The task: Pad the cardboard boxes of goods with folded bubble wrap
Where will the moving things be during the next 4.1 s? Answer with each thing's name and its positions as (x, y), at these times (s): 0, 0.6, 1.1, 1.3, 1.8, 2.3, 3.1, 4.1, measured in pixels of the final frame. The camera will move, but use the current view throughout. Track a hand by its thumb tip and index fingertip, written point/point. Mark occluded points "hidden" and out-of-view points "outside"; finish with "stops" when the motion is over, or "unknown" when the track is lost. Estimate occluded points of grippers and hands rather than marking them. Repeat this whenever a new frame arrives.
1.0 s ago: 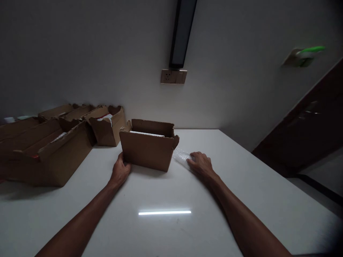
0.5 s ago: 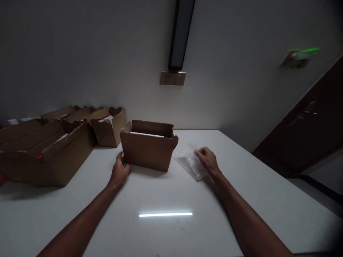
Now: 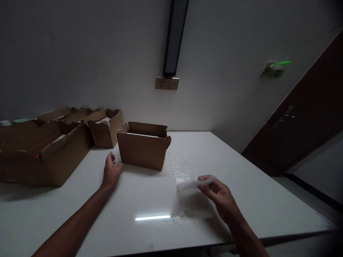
bubble wrap strip: (188, 187) (185, 196) (184, 190) (183, 189) (182, 187) (182, 188) (182, 190) (183, 197)
left hand: (121, 161)/(113, 151) (167, 228)/(180, 201) (175, 203)/(176, 189) (173, 202)/(173, 187) (172, 200)/(173, 183) (173, 206)/(179, 197) (171, 210)/(180, 195) (174, 209)/(179, 191)
right hand: (199, 184)/(199, 182) (198, 222)/(195, 218) (195, 209)/(192, 208) (198, 210)/(199, 197) (191, 217)/(184, 204) (191, 209)/(185, 204) (193, 209)/(186, 204) (195, 212)/(190, 201)

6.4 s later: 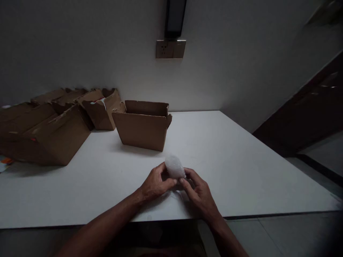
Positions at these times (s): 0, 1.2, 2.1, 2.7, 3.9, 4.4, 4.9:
open cardboard box with white packages: (143, 126) (143, 126) (145, 125) (145, 149) stops
bubble wrap strip: (175, 168) (182, 177) (199, 170) (195, 117) (175, 134) (173, 136) (171, 137)
left hand: (176, 181)/(179, 171) (173, 187)/(181, 178) (136, 118)/(139, 118) (142, 146)/(147, 149) (141, 148)/(147, 151) (141, 147)/(146, 150) (108, 160)/(101, 144)
right hand: (181, 177)/(177, 170) (183, 177)/(177, 168) (203, 167)/(203, 166) (205, 111)/(207, 107) (172, 132)/(176, 135) (169, 138)/(172, 141) (199, 143)/(196, 139)

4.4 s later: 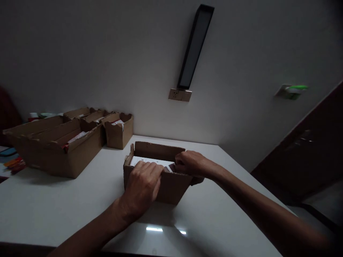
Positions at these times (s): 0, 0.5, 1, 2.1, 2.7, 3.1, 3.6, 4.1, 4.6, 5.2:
open cardboard box with white packages: (160, 175) (160, 174) (180, 174) (107, 161) (99, 146) stops
bubble wrap strip: (183, 166) (181, 167) (201, 167) (122, 139) (110, 128) (111, 128) (111, 128) (111, 128) hidden hidden
left hand: (159, 172)/(162, 176) (128, 179)/(127, 164) (156, 186)/(152, 168) (97, 200)/(89, 182) (99, 185)/(92, 169) (112, 197)/(120, 188) (130, 167)/(135, 166) (127, 162)/(131, 156) (129, 164)/(133, 161) (129, 164)/(133, 162)
right hand: (178, 167)/(180, 170) (205, 176)/(202, 172) (202, 184)/(199, 180) (130, 154)/(129, 143) (112, 164)/(114, 153) (118, 160)/(116, 162) (134, 147)/(134, 150) (125, 132)/(125, 133) (110, 126)/(109, 126) (107, 127)/(110, 127)

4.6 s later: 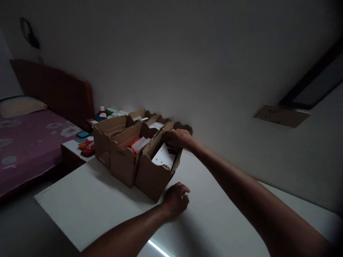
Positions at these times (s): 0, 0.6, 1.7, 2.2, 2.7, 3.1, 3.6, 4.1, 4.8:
bubble wrap strip: hidden hidden (203, 208) (202, 206) (203, 206) (201, 205) (208, 220) (202, 213) (209, 219)
bubble wrap strip: hidden hidden hidden hidden hidden (206, 133) (208, 203) (205, 199) hidden
bubble wrap strip: (141, 144) (141, 144) (141, 144) (141, 144) (141, 144) (141, 144) (141, 144) (165, 166) (201, 200)
left hand: (184, 197)/(189, 194) (184, 197)/(190, 195) (195, 213)/(199, 204) (195, 213)/(195, 201) (191, 211)/(195, 203) (190, 209)/(195, 200) (197, 219)/(199, 209) (193, 215)/(194, 202) (201, 223)/(201, 207)
right hand: (170, 141)/(167, 139) (166, 141)/(168, 141) (210, 150)/(205, 150) unknown

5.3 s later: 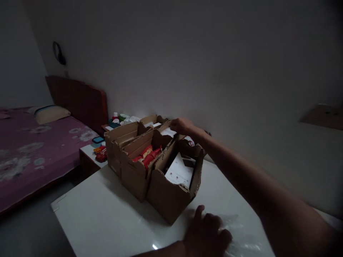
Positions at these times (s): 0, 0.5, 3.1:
bubble wrap strip: (169, 132) (166, 130) (166, 111)
right hand: (171, 129)/(171, 129) (167, 127)/(168, 123) (174, 104)/(173, 104)

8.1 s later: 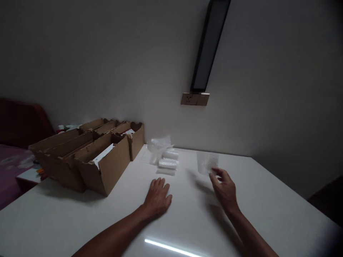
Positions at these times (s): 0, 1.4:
left hand: (170, 197)/(169, 188) (171, 163)/(168, 153)
right hand: (209, 172)/(209, 168) (176, 179)/(172, 175)

